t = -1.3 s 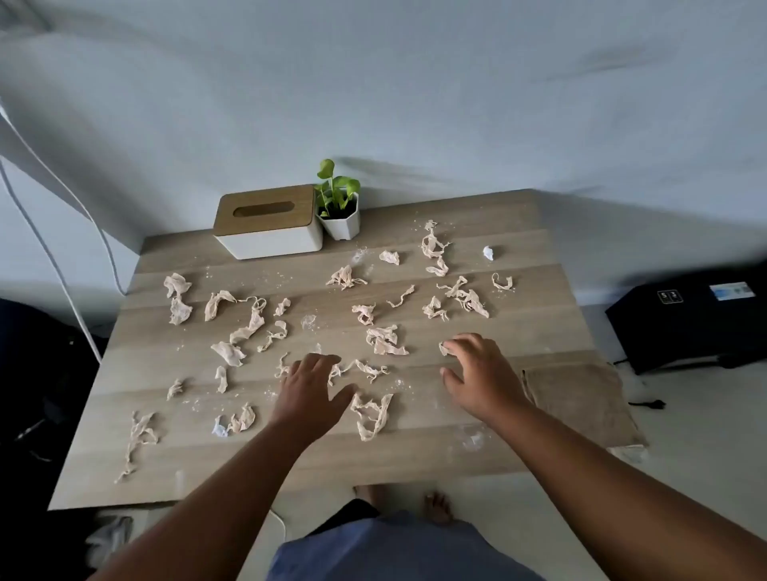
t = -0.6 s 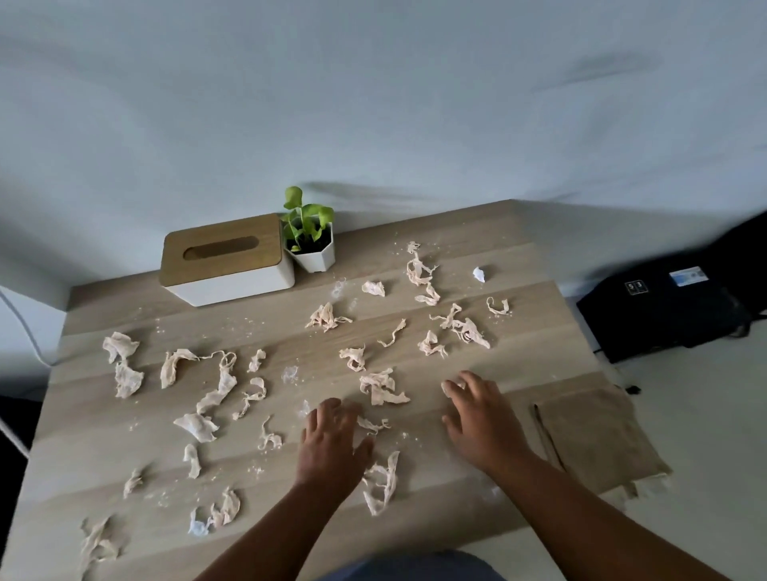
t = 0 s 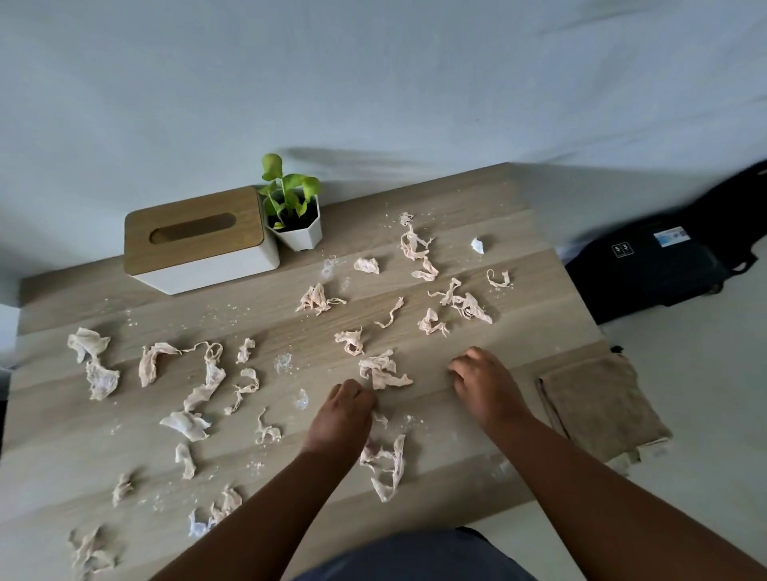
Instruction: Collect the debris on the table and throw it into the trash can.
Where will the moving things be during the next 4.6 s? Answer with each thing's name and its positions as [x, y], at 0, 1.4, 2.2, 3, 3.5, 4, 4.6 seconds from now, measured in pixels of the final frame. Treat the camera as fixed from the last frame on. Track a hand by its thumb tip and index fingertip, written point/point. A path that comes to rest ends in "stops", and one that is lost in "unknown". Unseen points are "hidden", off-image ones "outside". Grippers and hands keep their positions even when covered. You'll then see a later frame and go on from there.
looped beige tissue scraps: [386, 467] [386, 467] [386, 467] [386, 467] [367, 453] [389, 442] [419, 433]
left hand: [364, 412]/[369, 412] [356, 421]/[352, 437] [350, 407]/[367, 418] [376, 393]/[371, 368] [389, 396]/[379, 372] [374, 384]/[370, 378] [368, 392]/[360, 389]
right hand: [463, 380]/[455, 373] [475, 421]/[467, 424] [485, 427]/[459, 389] [377, 498]/[396, 445] [371, 471]/[374, 442] [408, 461]/[398, 446] [424, 433]/[432, 438]

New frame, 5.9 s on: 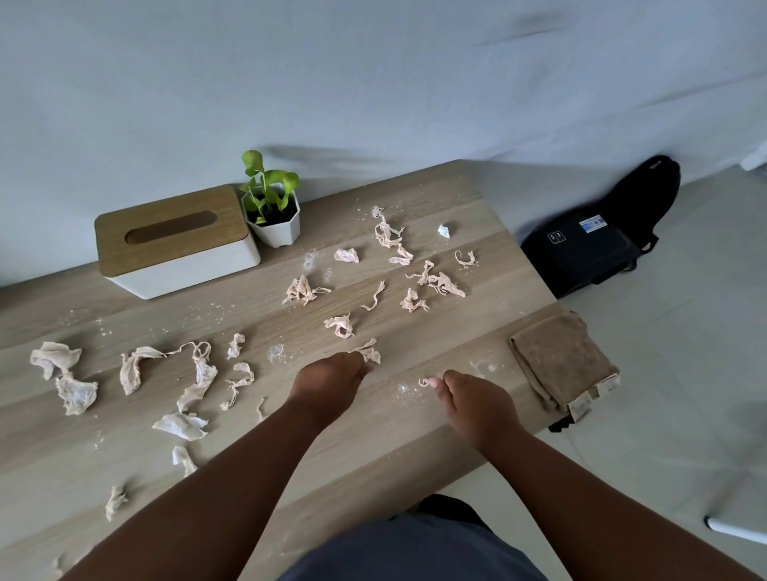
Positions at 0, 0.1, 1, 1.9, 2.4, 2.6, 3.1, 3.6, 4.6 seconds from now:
looped beige tissue scraps: [427, 383] [426, 383] [420, 382] [431, 347] [431, 324] [428, 314] hidden hidden hidden
left hand: [367, 364]/[355, 372] [369, 364]/[354, 372] [367, 357]/[363, 355] [341, 353]/[337, 362] [333, 341]/[339, 343] [336, 327]/[338, 332] [376, 313]/[349, 302] [382, 295]/[370, 298] [361, 334]/[366, 326]
right hand: [436, 379]/[445, 389] [435, 378]/[447, 391] [426, 380]/[430, 378] [445, 354]/[435, 348] [440, 324]/[427, 308] [436, 313]/[423, 299] [400, 304]/[417, 289] [411, 303]/[421, 302] [441, 316]/[436, 315]

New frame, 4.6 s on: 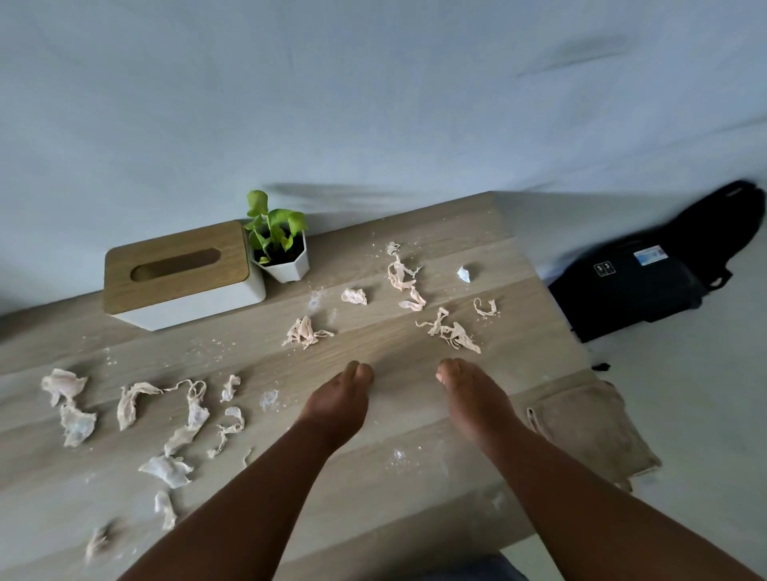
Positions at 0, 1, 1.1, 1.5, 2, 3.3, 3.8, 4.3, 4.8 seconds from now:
left hand: [357, 390]/[365, 380] [376, 394]/[375, 379] [380, 393]/[376, 376] [390, 389]/[375, 381] [431, 378]/[417, 365] [471, 340]/[434, 324] [449, 331]/[434, 327] [439, 352]/[435, 352] [410, 346]/[415, 345]
right hand: [448, 378]/[443, 374] [473, 427]/[466, 411] [470, 413]/[470, 409] [459, 396]/[478, 410] [487, 375]/[515, 388] [485, 314]/[495, 303] [491, 316]/[500, 314] [495, 310]/[498, 311] [486, 327]/[484, 325]

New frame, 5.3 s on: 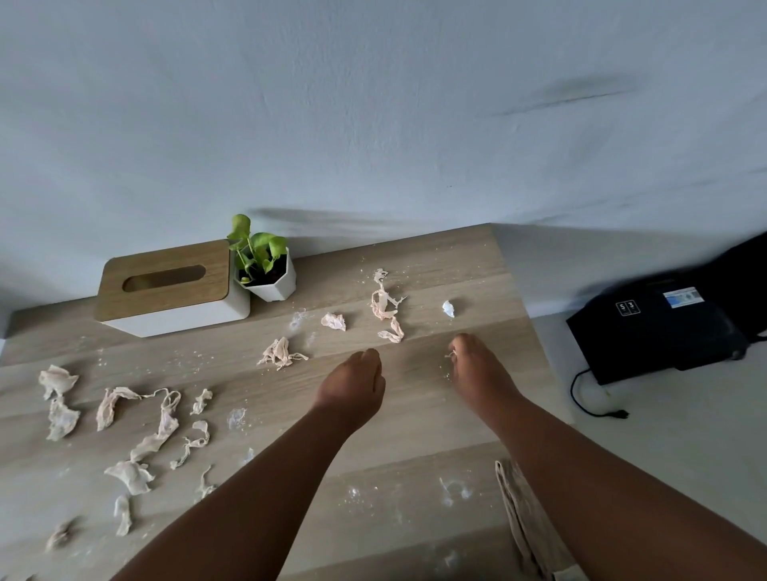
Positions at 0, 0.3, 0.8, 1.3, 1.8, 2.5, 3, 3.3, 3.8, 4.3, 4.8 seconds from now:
long tangled tissue scrap: [386, 311] [386, 311] [386, 311] [399, 313] [382, 330] [353, 330] hidden hidden hidden hidden hidden
small beige tissue wad: [333, 321] [333, 321] [333, 321] [333, 321] [333, 321] [333, 321] [349, 324] [349, 326] [357, 344] [339, 379] hidden
tiny tissue scrap: [380, 276] [380, 276] [380, 276] [380, 276] [380, 276] [380, 276] [380, 276] [382, 284] [393, 305] [397, 346] hidden
left hand: [374, 375]/[374, 376] [378, 360]/[378, 363] [404, 337]/[372, 301] [399, 324]/[379, 320] [375, 334]/[371, 323] [361, 330]/[343, 342] [351, 326]/[339, 322] [350, 327]/[334, 325] [338, 359]/[344, 343] [332, 384]/[322, 384] [280, 374]/[285, 361]
right hand: [466, 366]/[457, 355] [459, 339]/[457, 346] [436, 309]/[455, 302] [441, 304]/[450, 304] [444, 306]/[426, 300] [393, 316]/[400, 301] [387, 302]/[387, 270] [383, 294]/[386, 278] [405, 310]/[398, 306] [410, 353]/[401, 349] [425, 398]/[426, 401]

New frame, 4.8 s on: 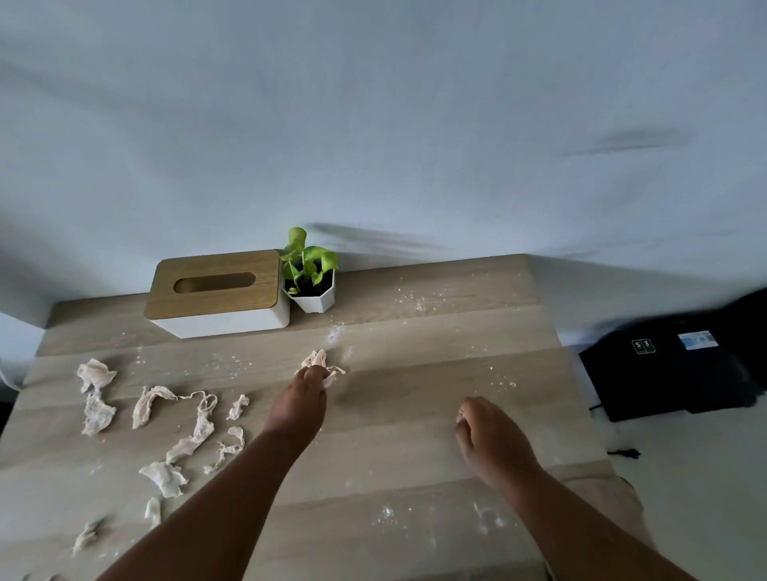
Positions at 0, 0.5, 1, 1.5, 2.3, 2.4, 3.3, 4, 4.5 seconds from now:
looped beige tissue scraps: hidden hidden hidden hidden hidden hidden [492, 568] outside outside
crumpled beige tissue scraps: hidden hidden hidden hidden hidden hidden [416, 554] outside outside
left hand: [320, 386]/[324, 373] [316, 355]/[312, 377] [310, 362]/[312, 359] [339, 366]/[313, 360] [342, 383]/[337, 405] [355, 390]/[344, 408] [424, 499]/[424, 534] outside outside
right hand: [464, 420]/[464, 424] [470, 430]/[469, 440] [462, 415]/[455, 417] [454, 402]/[449, 404] [445, 410]/[446, 422] [446, 418]/[447, 430] [497, 531]/[480, 556] outside outside

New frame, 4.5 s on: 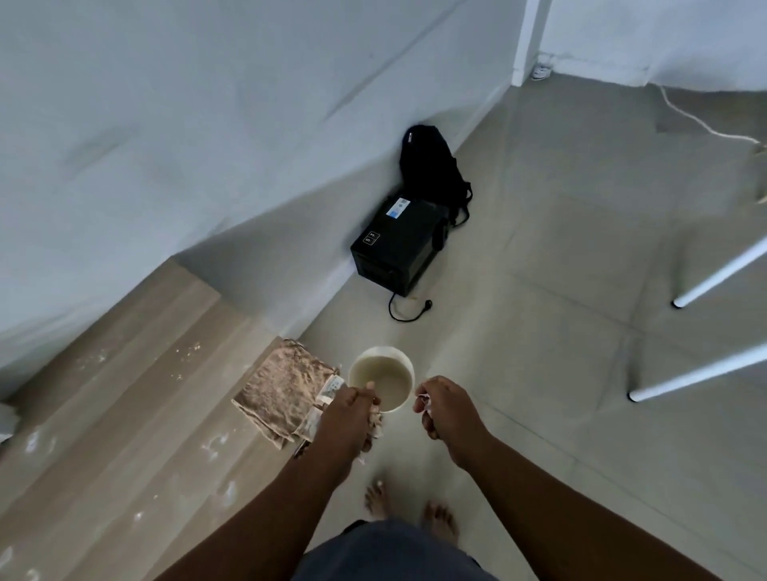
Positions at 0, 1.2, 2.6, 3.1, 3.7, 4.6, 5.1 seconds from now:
looped beige tissue scraps: [425, 404] [397, 327] [386, 355] [383, 359] [374, 359] hidden hidden
crumpled beige tissue scraps: [375, 422] [371, 342] [375, 374] [373, 378] [367, 369] hidden hidden
left hand: [369, 383]/[377, 404] [360, 319]/[366, 326] [368, 373]/[370, 369] [367, 375]/[367, 376] [371, 377]/[371, 376] [369, 336]/[372, 336] [248, 333]/[254, 334]
right hand: [425, 390]/[419, 401] [393, 316]/[388, 322] [385, 348]/[380, 353] [384, 353]/[378, 355] [387, 355]/[384, 352] [390, 318]/[383, 317] [290, 313]/[284, 315]

